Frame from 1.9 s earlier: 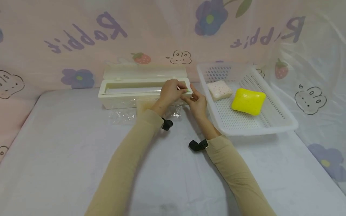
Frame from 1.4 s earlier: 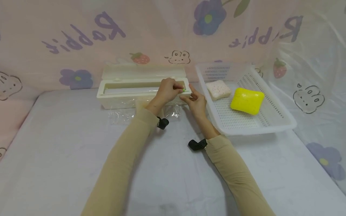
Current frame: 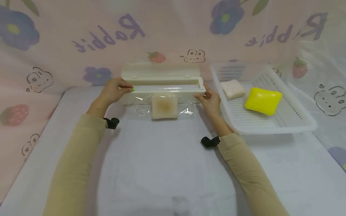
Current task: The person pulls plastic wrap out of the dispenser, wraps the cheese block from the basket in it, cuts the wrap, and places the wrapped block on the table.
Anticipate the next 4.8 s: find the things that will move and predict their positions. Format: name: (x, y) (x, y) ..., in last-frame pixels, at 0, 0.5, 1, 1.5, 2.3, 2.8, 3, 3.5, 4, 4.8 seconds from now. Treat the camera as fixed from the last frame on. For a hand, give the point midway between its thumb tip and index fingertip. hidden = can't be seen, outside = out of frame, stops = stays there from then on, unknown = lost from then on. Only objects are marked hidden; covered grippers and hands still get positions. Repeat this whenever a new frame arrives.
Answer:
white speckled cheese block in plastic wrap: (164, 107) (164, 107) (164, 107) (164, 107) (164, 107) (162, 107) (163, 108) (163, 109) (161, 117) (161, 129)
green cutter slider: (132, 89) (126, 90) (121, 89) stops
left hand: (132, 89) (125, 89) (120, 89) (116, 93) (157, 123) (160, 120) (159, 119) (157, 117) (151, 111) (153, 118)
right hand: (201, 88) (202, 88) (202, 89) (202, 89) (173, 93) (167, 95) (167, 96) (167, 101) (171, 109) (174, 124)

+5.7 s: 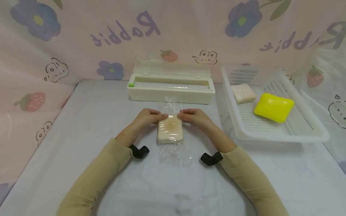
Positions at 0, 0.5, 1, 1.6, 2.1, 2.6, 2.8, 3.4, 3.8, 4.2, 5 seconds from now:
left hand: (165, 116) (167, 113) (169, 114) (169, 113) (170, 115) (168, 123) (168, 126) (168, 131) (163, 128) (164, 135) (166, 137)
right hand: (181, 114) (175, 113) (175, 113) (176, 113) (177, 115) (180, 119) (180, 122) (182, 128) (182, 130) (179, 136) (176, 133)

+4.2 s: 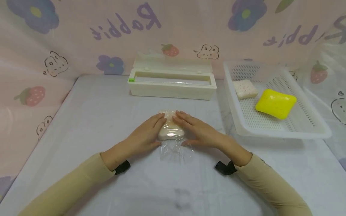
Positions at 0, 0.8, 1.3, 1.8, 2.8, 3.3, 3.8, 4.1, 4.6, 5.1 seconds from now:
left hand: (164, 131) (166, 133) (164, 130) (164, 127) (168, 120) (172, 120) (170, 121) (170, 122) (172, 133) (171, 134)
right hand: (179, 132) (177, 130) (180, 131) (180, 128) (185, 124) (178, 121) (178, 121) (178, 121) (183, 116) (179, 117)

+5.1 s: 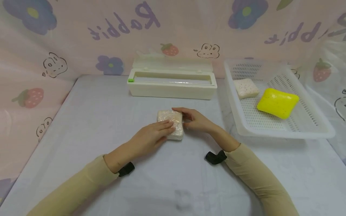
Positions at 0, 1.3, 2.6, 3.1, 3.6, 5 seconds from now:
white speckled cheese block in plastic wrap: (170, 125) (171, 115) (163, 114) (151, 111) (131, 109) (88, 108)
left hand: (171, 134) (158, 111) (151, 111) (141, 109) (121, 106) (77, 105)
right hand: (179, 117) (183, 110) (177, 114) (166, 110) (147, 108) (103, 110)

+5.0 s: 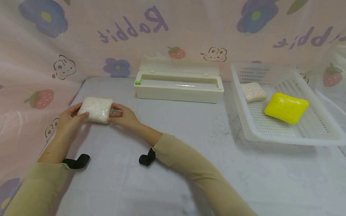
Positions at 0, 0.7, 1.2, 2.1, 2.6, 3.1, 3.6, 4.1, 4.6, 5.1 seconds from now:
left hand: (85, 107) (78, 107) (77, 105) (113, 98) (127, 96) (139, 93) (146, 86) (149, 86) stops
right hand: (110, 112) (103, 113) (113, 117) (149, 109) (167, 101) (184, 95) (208, 87) (214, 87) stops

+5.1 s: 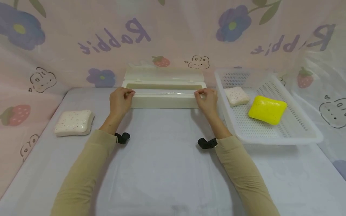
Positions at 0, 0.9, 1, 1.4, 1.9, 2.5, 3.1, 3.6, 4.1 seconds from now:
clear plastic wrap sheet: (164, 93) (165, 91) (165, 91) (166, 89) (166, 86) (166, 80) (166, 74) (167, 69) hidden
left hand: (134, 92) (131, 86) (131, 85) (129, 81) (127, 76) (121, 68) (115, 56) (105, 46) unknown
right hand: (198, 93) (200, 87) (201, 86) (204, 82) (208, 76) (214, 67) (222, 56) (234, 45) unknown

